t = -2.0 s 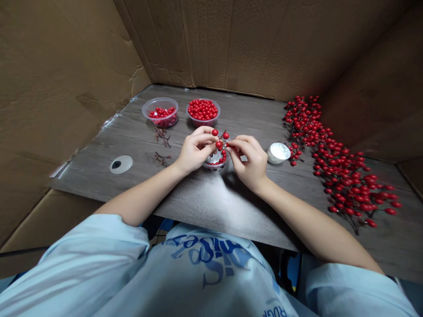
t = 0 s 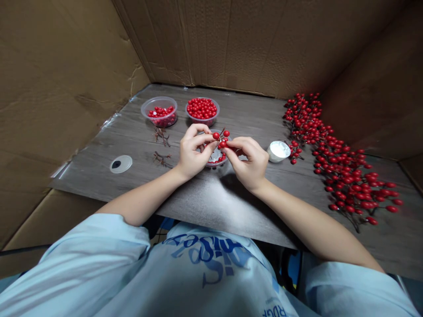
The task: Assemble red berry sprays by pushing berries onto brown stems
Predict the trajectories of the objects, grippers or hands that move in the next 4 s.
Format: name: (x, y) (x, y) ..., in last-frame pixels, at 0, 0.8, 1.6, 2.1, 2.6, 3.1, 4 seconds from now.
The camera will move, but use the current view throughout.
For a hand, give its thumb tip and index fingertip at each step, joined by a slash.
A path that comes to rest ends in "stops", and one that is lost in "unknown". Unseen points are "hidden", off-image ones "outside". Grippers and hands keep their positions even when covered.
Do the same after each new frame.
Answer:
right hand: (225, 148)/(224, 146) (226, 148)/(225, 148) (233, 138)/(231, 132) (231, 141)/(229, 136) (230, 142)/(230, 138) (229, 143)/(228, 141) (228, 143)/(226, 138)

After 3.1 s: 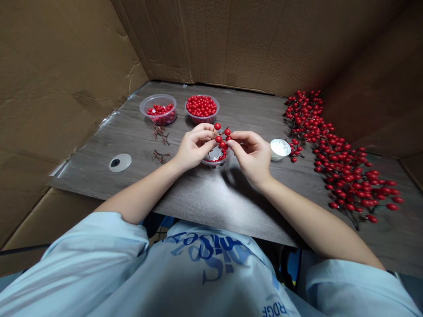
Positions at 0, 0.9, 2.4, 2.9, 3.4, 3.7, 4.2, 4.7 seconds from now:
brown stem with red berries: (221, 137) (222, 135) (223, 138) (223, 134) (241, 140) (269, 144) (298, 140) (294, 148)
left hand: (221, 141)/(221, 142) (220, 139)/(220, 140) (220, 142)/(220, 142) (219, 139)/(218, 141) (235, 143)/(236, 142) (260, 151)/(263, 142) (280, 141)/(279, 135) (285, 143)/(287, 144)
right hand: (229, 141)/(228, 138) (228, 141)/(226, 136) (227, 145)/(225, 143) (226, 144)/(224, 137) (254, 135)/(250, 134) (277, 140)/(276, 143) (302, 145)/(304, 148) (307, 147)/(303, 151)

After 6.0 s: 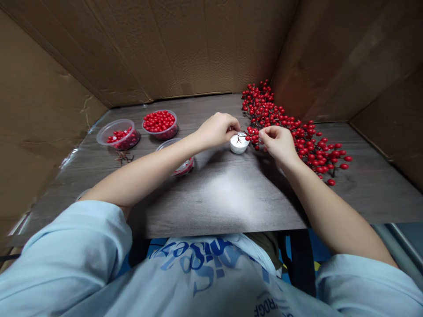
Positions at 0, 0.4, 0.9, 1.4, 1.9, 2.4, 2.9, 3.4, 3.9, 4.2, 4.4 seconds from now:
brown stem with red berries: (247, 136) (249, 138) (248, 137) (243, 131) (201, 132) (156, 134) (142, 137) (142, 138) (143, 139) stops
left hand: (235, 132)/(239, 133) (237, 139)/(240, 143) (237, 134)/(241, 133) (222, 136)/(232, 135) (201, 144)/(199, 146) (167, 140)/(168, 140) (155, 138)/(158, 138) (157, 136)/(156, 138) (157, 136)/(157, 138) (158, 138)/(157, 139) (159, 140)/(158, 139)
right hand: (258, 133)/(258, 137) (256, 135)/(256, 139) (258, 133)/(258, 137) (252, 126)/(252, 130) (211, 120)/(213, 127) (182, 120)/(186, 127) (181, 168)/(176, 173) (180, 176)/(173, 180) (170, 176)/(170, 177) (171, 174)/(171, 174) (175, 162)/(175, 164)

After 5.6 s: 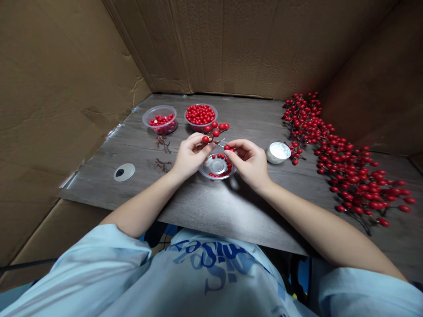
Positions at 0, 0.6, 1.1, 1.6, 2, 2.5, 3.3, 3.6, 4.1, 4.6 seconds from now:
brown stem with red berries: (215, 133) (214, 141) (214, 139) (216, 142) (215, 138) (215, 136) (217, 139) stops
left hand: (217, 145)/(215, 144) (218, 147)/(213, 149) (218, 146)/(213, 150) (221, 149)/(216, 151) (220, 146)/(216, 147) (217, 146)/(212, 151) (217, 151)/(212, 154) stops

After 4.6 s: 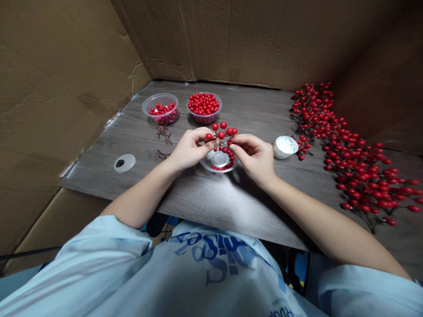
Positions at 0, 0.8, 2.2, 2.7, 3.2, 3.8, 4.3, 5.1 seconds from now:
brown stem with red berries: (221, 134) (212, 122) (213, 124) (220, 129) (221, 131) (242, 133) (297, 140) (320, 149)
left hand: (222, 143)/(216, 147) (217, 130)/(209, 134) (217, 132)/(211, 133) (217, 136)/(215, 136) (220, 137)/(217, 140) (233, 138)/(233, 138) (281, 145)/(281, 145) (305, 136)/(306, 136)
right hand: (230, 146)/(229, 142) (231, 134)/(229, 125) (228, 138)/(226, 138) (225, 140)/(223, 140) (225, 141)/(223, 142) (258, 134)/(254, 133) (314, 149)/(310, 146) (340, 151)/(334, 158)

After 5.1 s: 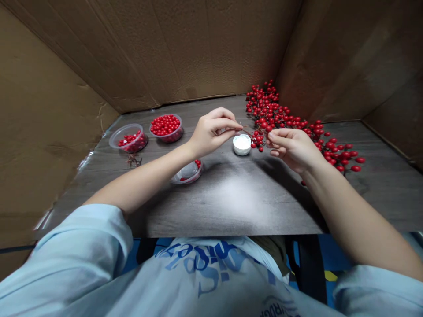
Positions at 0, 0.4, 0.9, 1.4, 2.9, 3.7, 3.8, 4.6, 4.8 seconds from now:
brown stem with red berries: (255, 138) (255, 139) (255, 139) (254, 139) (255, 136) (172, 119) (156, 119) (136, 129) (135, 129)
left hand: (239, 131)/(242, 130) (245, 136)/(242, 133) (238, 134)/(240, 136) (238, 137)/(236, 139) (235, 135)/(234, 136) (179, 139)/(175, 144) (167, 135)/(164, 141) (152, 137)/(155, 142) (150, 139)/(155, 143)
right hand: (266, 136)/(271, 142) (262, 135)/(270, 141) (262, 135)/(267, 139) (263, 135)/(264, 138) (267, 128)/(269, 135) (211, 118)/(213, 124) (204, 127)/(206, 131) (181, 157)/(185, 161) (183, 162)/(188, 163)

